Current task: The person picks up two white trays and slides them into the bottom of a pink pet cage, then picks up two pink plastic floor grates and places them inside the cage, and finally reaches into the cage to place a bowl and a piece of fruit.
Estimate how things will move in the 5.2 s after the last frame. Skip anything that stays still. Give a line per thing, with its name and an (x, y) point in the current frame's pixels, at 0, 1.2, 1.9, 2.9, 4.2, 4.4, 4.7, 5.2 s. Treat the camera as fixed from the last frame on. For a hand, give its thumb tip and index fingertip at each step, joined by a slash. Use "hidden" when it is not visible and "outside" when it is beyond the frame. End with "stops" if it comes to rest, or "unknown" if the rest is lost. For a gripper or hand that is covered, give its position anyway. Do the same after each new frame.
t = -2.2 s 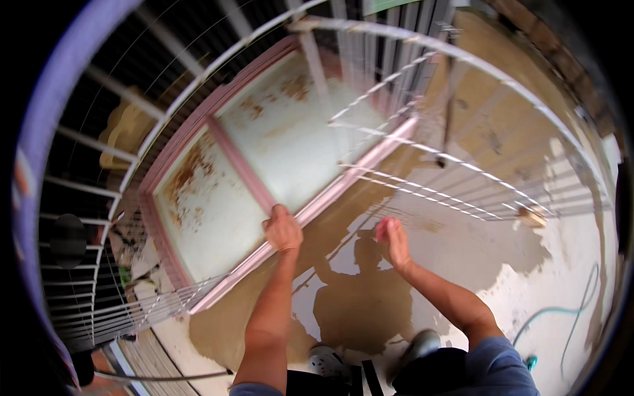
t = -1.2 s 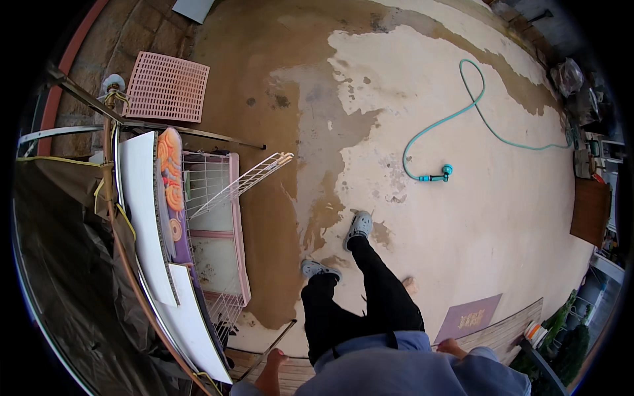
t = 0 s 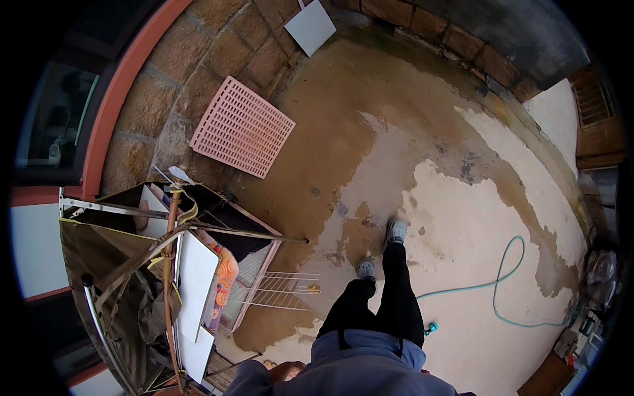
pink plastic floor grate: (243, 127) (243, 127) (237, 135) (290, 153) (450, 300) (452, 311) (412, 341) (337, 366)
pink plastic floor grate: hidden (212, 112) (219, 115) (317, 62) (430, 162) (414, 191) (375, 244) (352, 291)
left hand: (300, 371)/(299, 371) (252, 144)/(239, 144) (230, 126)/(216, 120) (295, 154)/(289, 149) (484, 305)/(482, 312) (476, 325)/(475, 330) (436, 357)/(434, 363) (345, 386)/(339, 388)
right hand: (413, 373)/(415, 369) (300, 92)/(296, 91) (233, 100)/(227, 99) (365, 66)/(364, 62) (447, 126)/(440, 117) (432, 150)/(425, 142) (408, 188)/(400, 182) (410, 248)/(403, 242)

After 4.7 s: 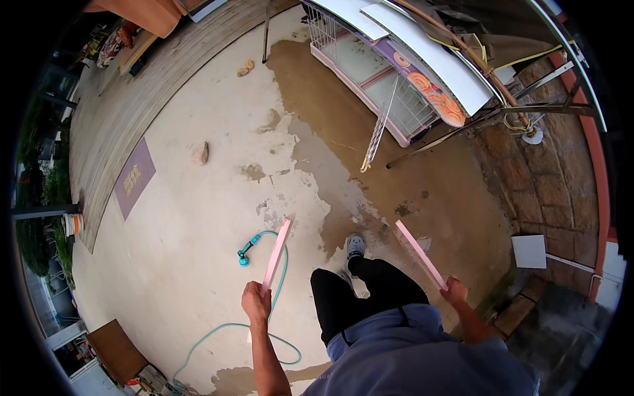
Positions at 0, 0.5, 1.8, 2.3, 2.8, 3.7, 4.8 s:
pink plastic floor grate: (276, 256) (260, 148) (314, 68) (322, 73) (337, 70) (339, 77) (335, 69)
pink plastic floor grate: (421, 255) (392, 222) (347, 95) (360, 110) (361, 120) (341, 76) (358, 119)
left hand: (269, 292)/(261, 290) (249, 167)/(247, 159) (299, 61)/(303, 59) (309, 52)/(315, 51) (326, 44)/(333, 40) stops
right hand: (442, 292)/(449, 287) (408, 285)/(416, 281) (326, 155)/(332, 158) (364, 175)/(370, 176) (376, 186)/(387, 183) (335, 119)/(344, 121) (357, 170)/(364, 185)

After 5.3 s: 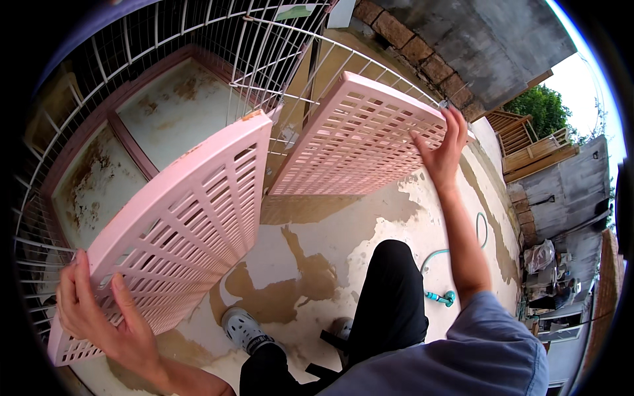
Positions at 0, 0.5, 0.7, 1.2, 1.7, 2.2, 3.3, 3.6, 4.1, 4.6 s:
pink plastic floor grate: (178, 238) (181, 231) (181, 230) (196, 235) (198, 253) (217, 254) (202, 191) (194, 191) (186, 179) (156, 145)
pink plastic floor grate: (359, 142) (384, 154) (399, 169) (398, 176) stops
left hand: (110, 274)/(83, 251) (113, 270)/(86, 247) (111, 269)/(84, 246) (121, 278)/(92, 258) (147, 327)/(112, 326) (156, 330)/(153, 312) (155, 262)/(166, 253) (151, 259)/(164, 254) (144, 270)/(162, 259) (170, 254)/(178, 237)
right hand: (417, 135)/(445, 116) (454, 128)/(463, 125) (452, 128)/(461, 126) (446, 129)/(458, 111) (263, 235)/(259, 217) (322, 220)/(303, 204) (277, 159)/(270, 140) (339, 173)/(308, 165) (289, 149)/(274, 143) (238, 127)/(227, 114)

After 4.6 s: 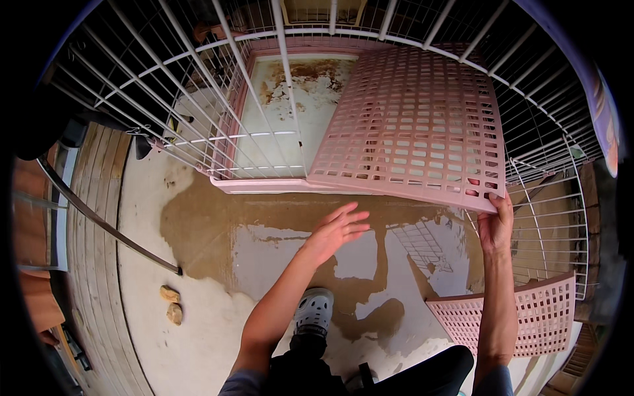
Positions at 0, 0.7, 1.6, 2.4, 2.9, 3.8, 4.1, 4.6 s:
pink plastic floor grate: (416, 129) (358, 116) (304, 108) (301, 116) (311, 112) stops
pink plastic floor grate: (513, 319) (513, 319) (513, 319) (513, 319) (513, 319) (513, 319) (520, 314) (486, 289)
left hand: (343, 213)/(357, 207) (351, 184)/(345, 170) (332, 178)/(326, 172) (363, 211)/(348, 183) (350, 233)/(342, 204) (458, 306)/(474, 287) (466, 298)/(474, 286) (386, 297)/(391, 282)
right hand: (495, 194)/(490, 173) (431, 179)/(430, 164) (375, 160)/(371, 143) (366, 160)/(372, 137) (363, 170)/(364, 165) (501, 367)/(513, 365) (506, 352)/(514, 347) (518, 344)/(529, 330)

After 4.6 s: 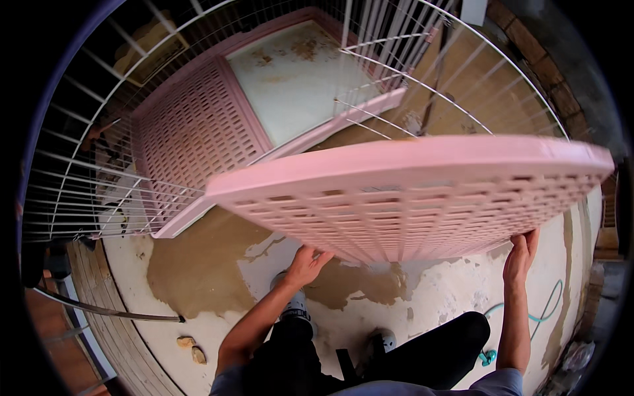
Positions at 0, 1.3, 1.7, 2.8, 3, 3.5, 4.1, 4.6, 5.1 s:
pink plastic floor grate: (411, 198) (244, 191) (262, 173) (229, 104) (225, 103) (256, 90) (298, 70) (297, 81) (295, 84)
left hand: (330, 255)/(329, 238) (273, 275)/(266, 256) (194, 197)/(200, 179) (217, 141)/(208, 132) (201, 141)/(198, 134) (241, 127)/(234, 117) (299, 97)/(289, 86) (313, 106)/(308, 101) (334, 137)/(333, 133)
right hand: (517, 236)/(523, 214) (394, 213)/(401, 212) (382, 203)/(371, 197) (324, 129)/(325, 124) (304, 111)/(309, 107) (302, 92)/(315, 77) (350, 216)/(346, 210) (357, 226)/(354, 221) (344, 229)/(341, 225)

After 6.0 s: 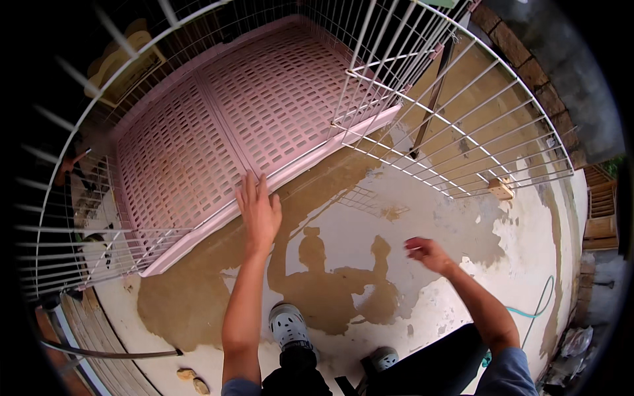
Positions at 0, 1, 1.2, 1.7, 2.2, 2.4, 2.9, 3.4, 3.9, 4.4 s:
white wire cage door: (456, 124) (479, 120) (466, 126) (436, 122) (508, 116) (503, 131) (457, 124) (440, 128) (456, 127) (463, 125)
left hand: (276, 197)/(264, 176) (145, 341)/(124, 326) (120, 327)/(92, 304) (138, 296)/(124, 282) (231, 205)/(205, 157) (283, 204)/(244, 143) (154, 249)/(151, 222) (120, 345)/(104, 327) unknown
right hand: (413, 254)/(406, 246) (550, 132)/(561, 112) (512, 104)/(508, 90) (475, 109)/(489, 70) (475, 87)/(484, 51) (479, 98)/(489, 58) (497, 124)/(514, 75) (484, 108)/(503, 72) (498, 125)/(514, 75) (498, 136)/(518, 86)

